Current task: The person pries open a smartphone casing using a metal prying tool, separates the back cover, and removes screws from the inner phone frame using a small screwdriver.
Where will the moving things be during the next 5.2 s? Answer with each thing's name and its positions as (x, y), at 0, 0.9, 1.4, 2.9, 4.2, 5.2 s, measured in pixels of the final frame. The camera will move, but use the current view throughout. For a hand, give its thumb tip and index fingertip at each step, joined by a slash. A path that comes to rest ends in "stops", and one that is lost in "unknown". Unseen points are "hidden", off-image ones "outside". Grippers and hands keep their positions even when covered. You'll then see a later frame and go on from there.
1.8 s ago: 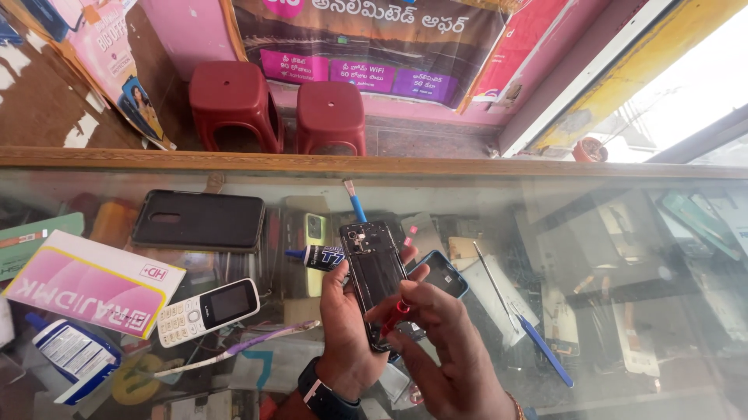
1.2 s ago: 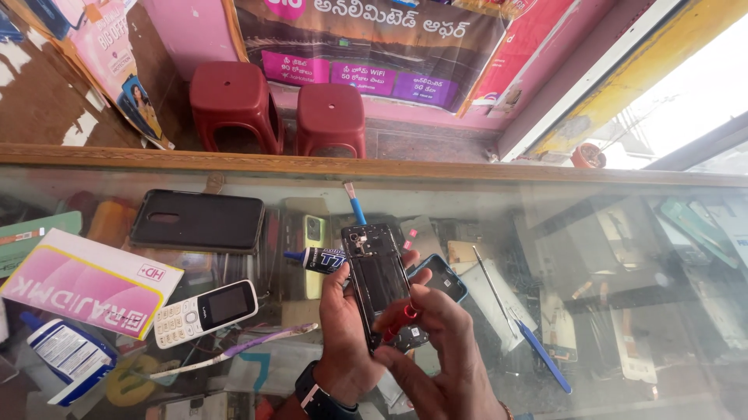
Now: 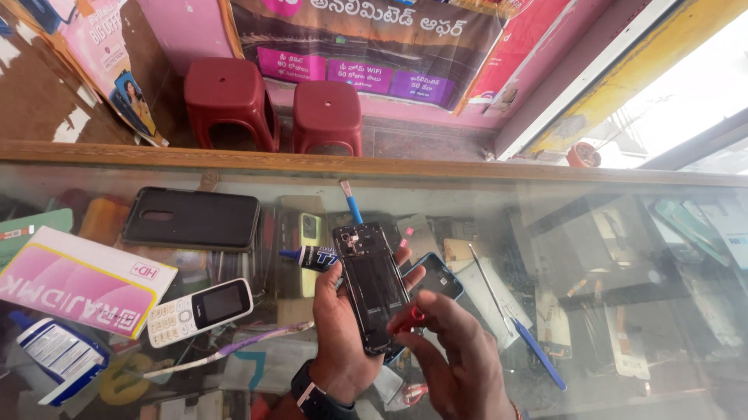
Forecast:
small red screwdriver: (409, 322) (423, 319) (416, 320) (437, 314) (435, 321) (420, 325)
right hand: (406, 342)/(428, 292) (404, 337)/(438, 282) (411, 345)/(432, 283) (429, 332)/(466, 284) (415, 335)/(462, 299) (415, 344)/(440, 304)

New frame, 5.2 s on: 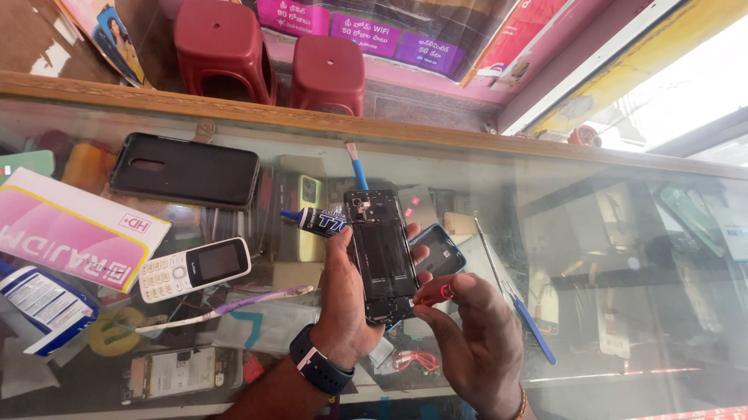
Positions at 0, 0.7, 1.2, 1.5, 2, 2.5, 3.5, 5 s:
black smartphone with exposed inner frame: (381, 254) (382, 257) (381, 251) (383, 249) (385, 254) (401, 260) (395, 255) (392, 263)
small red screwdriver: (435, 296) (428, 306) (446, 295) (486, 283) (421, 347) (434, 327) (475, 320) (447, 305)
left hand: (342, 224)/(394, 214) (344, 228)/(395, 219) (341, 222)/(403, 221) (341, 220)/(403, 221) (344, 226)/(404, 229) (366, 229)/(425, 248) (356, 223)/(415, 230) (354, 230)/(406, 236)
right hand: (426, 316)/(460, 276) (429, 322)/(451, 278) (429, 316)/(481, 275) (466, 303)/(527, 260) (422, 338)/(410, 315) (430, 342)/(433, 329) (479, 321)/(480, 312) (423, 321)/(468, 277)

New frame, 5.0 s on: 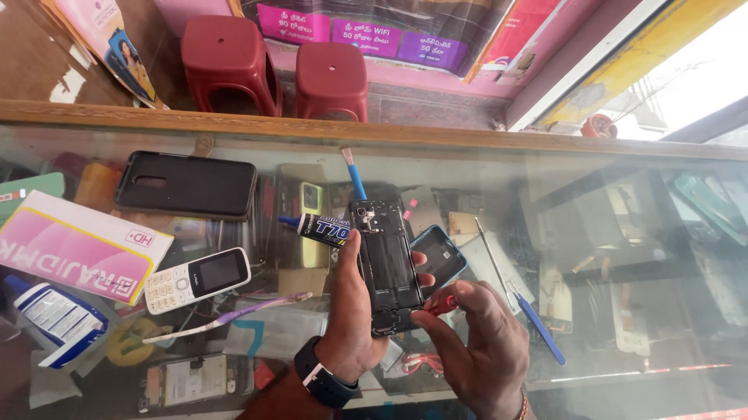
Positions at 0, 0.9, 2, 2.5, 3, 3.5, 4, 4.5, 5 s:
black smartphone with exposed inner frame: (387, 266) (380, 263) (378, 260) (375, 258) (374, 257) (377, 251) (391, 252) (363, 249) (369, 251)
small red screwdriver: (439, 307) (438, 302) (429, 297) (435, 293) (438, 293) (424, 312) (408, 303) (465, 280) (421, 311)
left hand: (347, 235)/(400, 238) (340, 229)/(396, 233) (341, 224)/(394, 228) (340, 224)/(392, 227) (338, 225)/(390, 228) (344, 224)/(405, 240) (362, 241)/(401, 236) (328, 226)/(381, 228) (332, 220)/(398, 232)
right hand: (418, 323)/(458, 278) (431, 319)/(460, 270) (418, 315)/(441, 272) (423, 321)/(458, 267) (427, 314)/(463, 262) (410, 324)/(420, 317) (405, 323)/(419, 322) (452, 300)/(462, 303) (415, 324)/(422, 313)

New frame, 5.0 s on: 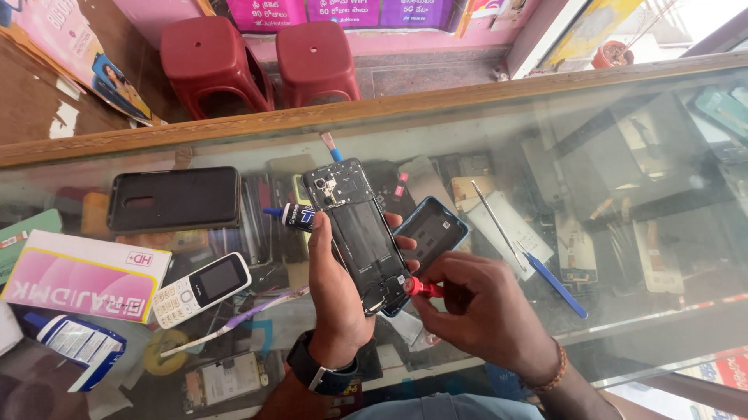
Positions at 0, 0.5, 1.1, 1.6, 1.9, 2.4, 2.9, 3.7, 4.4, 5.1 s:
black smartphone with exposed inner frame: (359, 237) (379, 238) (364, 240) (365, 243) (369, 245) (367, 244) (366, 247) (369, 247) (368, 245) (359, 239)
small red screwdriver: (423, 288) (415, 291) (453, 265) (472, 279) (476, 260) (455, 265) (440, 287) (426, 277) (430, 279) (435, 265)
left hand: (314, 211)/(387, 212) (343, 231)/(395, 219) (321, 222)/(385, 213) (317, 218)/(384, 211) (321, 222)/(385, 214) (320, 220)/(385, 213) (319, 221)/(381, 213) (324, 222)/(383, 214) (321, 223)/(379, 215) (316, 226)/(374, 211)
right hand: (418, 302)/(424, 291) (413, 308)/(415, 298) (443, 284)/(448, 281) (473, 268)/(467, 261) (468, 275)/(521, 223) (452, 277)/(490, 232) (436, 295)/(476, 259) (420, 305)/(447, 251) (415, 298)/(449, 247) (439, 288)/(428, 269)

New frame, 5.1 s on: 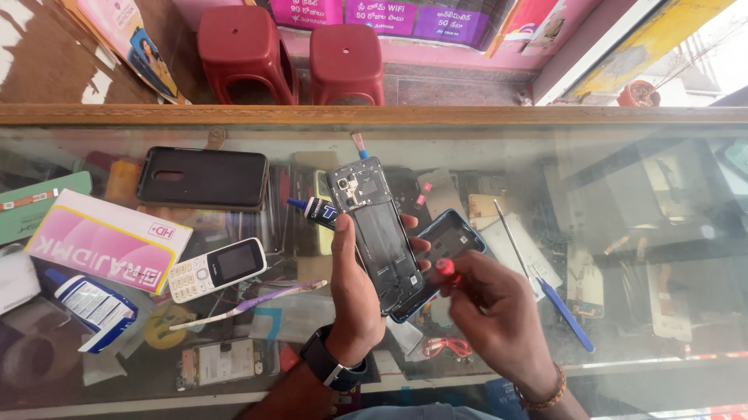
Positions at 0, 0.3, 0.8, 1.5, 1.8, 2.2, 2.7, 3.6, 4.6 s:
black smartphone with exposed inner frame: (378, 236) (382, 233) (382, 227) (355, 230) (366, 234) (380, 234) (378, 235) (354, 229) (369, 232)
small red screwdriver: (449, 272) (433, 276) (432, 269) (473, 244) (425, 284) (427, 287) (426, 279) (450, 256) (421, 287)
left hand: (338, 216)/(395, 210) (345, 221)/(401, 217) (344, 216)/(399, 206) (313, 214)/(370, 199) (321, 223)/(381, 204) (341, 232)/(396, 209) (344, 241)/(394, 212) (313, 227)/(370, 200) (346, 244)/(374, 207)
right hand: (450, 295)/(441, 275) (415, 296)/(431, 298) (415, 295)/(423, 291) (452, 261)/(452, 256) (408, 309)/(415, 304) (409, 306)/(422, 308) (410, 304)/(427, 310) (434, 282)/(443, 274) (403, 313)/(422, 315)

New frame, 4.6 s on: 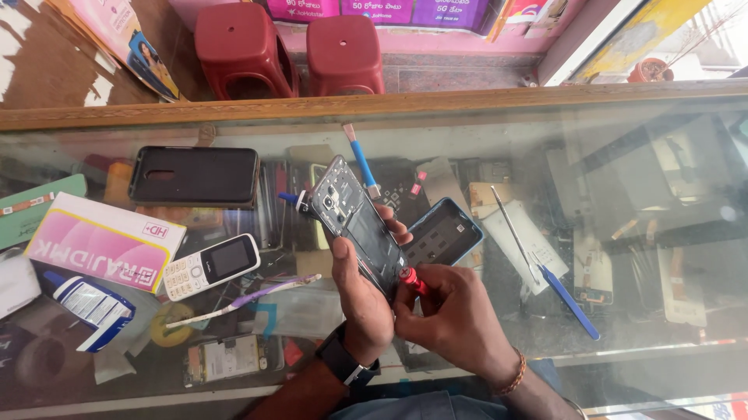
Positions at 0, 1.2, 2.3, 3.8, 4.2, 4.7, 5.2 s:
black smartphone with exposed inner frame: (359, 228) (349, 226) (345, 222) (375, 234) (375, 236) stops
small red screwdriver: (415, 281) (410, 276) (449, 242) (431, 250) stops
left hand: (334, 240)/(364, 203) (315, 234)/(361, 203) (304, 216)/(360, 198) (328, 212)/(392, 198) (329, 214)/(389, 202) stops
right hand: (398, 308)/(417, 309) (392, 304)/(402, 297) (433, 271)/(436, 260) (429, 268)/(455, 220) (428, 269)/(442, 217) (416, 272)/(445, 221) (420, 277)/(448, 225)

